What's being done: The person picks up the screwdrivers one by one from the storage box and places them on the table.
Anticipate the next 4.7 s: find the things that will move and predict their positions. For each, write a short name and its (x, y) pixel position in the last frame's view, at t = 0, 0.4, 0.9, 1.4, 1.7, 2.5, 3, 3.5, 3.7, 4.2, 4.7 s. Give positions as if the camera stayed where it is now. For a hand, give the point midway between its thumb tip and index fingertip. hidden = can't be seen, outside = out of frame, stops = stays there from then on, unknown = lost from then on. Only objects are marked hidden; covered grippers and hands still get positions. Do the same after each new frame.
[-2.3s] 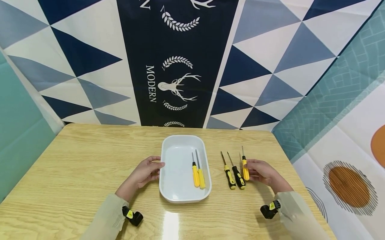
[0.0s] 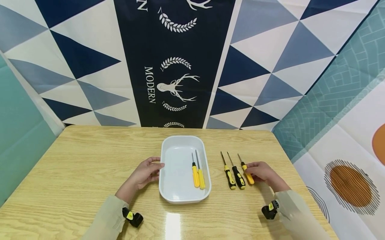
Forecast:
left hand: (169, 162) (169, 162) (169, 162) (169, 163) (169, 163) (169, 163) (169, 162) (167, 161) (164, 160) (160, 153) (177, 151)
right hand: (252, 170) (251, 170) (251, 170) (252, 170) (252, 168) (250, 161) (244, 159) (229, 160) (223, 161) (215, 162) (213, 162)

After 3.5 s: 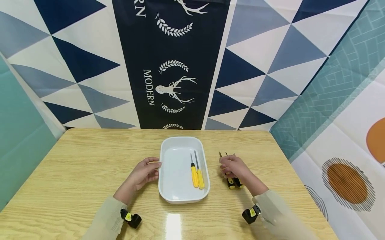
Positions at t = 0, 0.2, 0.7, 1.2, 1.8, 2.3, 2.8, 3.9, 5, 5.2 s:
yellow screwdriver with black collar: (194, 172) (194, 172) (194, 172) (194, 172) (194, 172) (194, 172) (195, 172) (194, 171) (191, 160) (190, 157)
left hand: (166, 162) (163, 161) (160, 154) (175, 152) (193, 160) (200, 167) (200, 167) (199, 174) (198, 164) (197, 161)
right hand: (227, 160) (221, 161) (214, 162) (211, 162) stops

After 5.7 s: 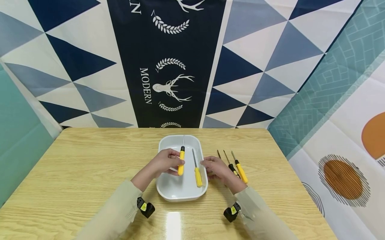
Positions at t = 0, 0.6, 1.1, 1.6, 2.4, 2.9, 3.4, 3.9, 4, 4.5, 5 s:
yellow screwdriver with black collar: (182, 156) (176, 157) (171, 157) (166, 158) (155, 158) (143, 160) (138, 162) (133, 165) (133, 166) (131, 166) (129, 167)
left hand: (189, 159) (183, 162) (178, 162) (173, 163) (161, 162) (150, 163) (145, 165) (140, 168) (140, 168) (138, 169) (136, 171)

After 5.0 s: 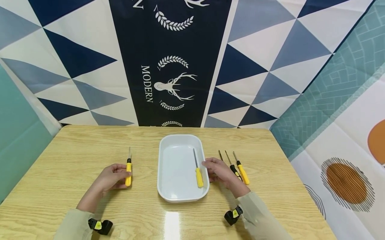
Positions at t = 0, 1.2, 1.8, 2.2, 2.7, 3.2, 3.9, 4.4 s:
left hand: (136, 171) (133, 174) (132, 174) (131, 175) (129, 176) (127, 174) (139, 162) (161, 158)

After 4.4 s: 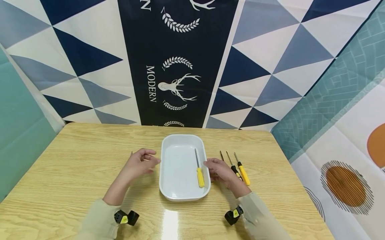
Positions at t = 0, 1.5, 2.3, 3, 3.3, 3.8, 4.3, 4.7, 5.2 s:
left hand: (164, 157) (205, 166) (206, 169) (206, 173) (207, 173) (208, 174) (210, 176) (210, 175) (207, 173)

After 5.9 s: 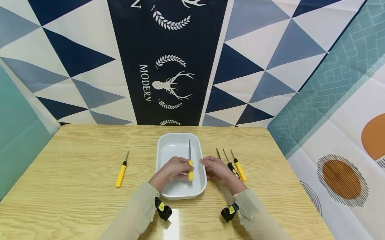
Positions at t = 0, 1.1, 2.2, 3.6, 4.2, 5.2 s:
long screwdriver with all-yellow handle: (190, 162) (185, 161) (175, 161) (148, 162) (142, 162) (137, 165)
left hand: (199, 167) (194, 166) (182, 166) (156, 166) (148, 166) (144, 168)

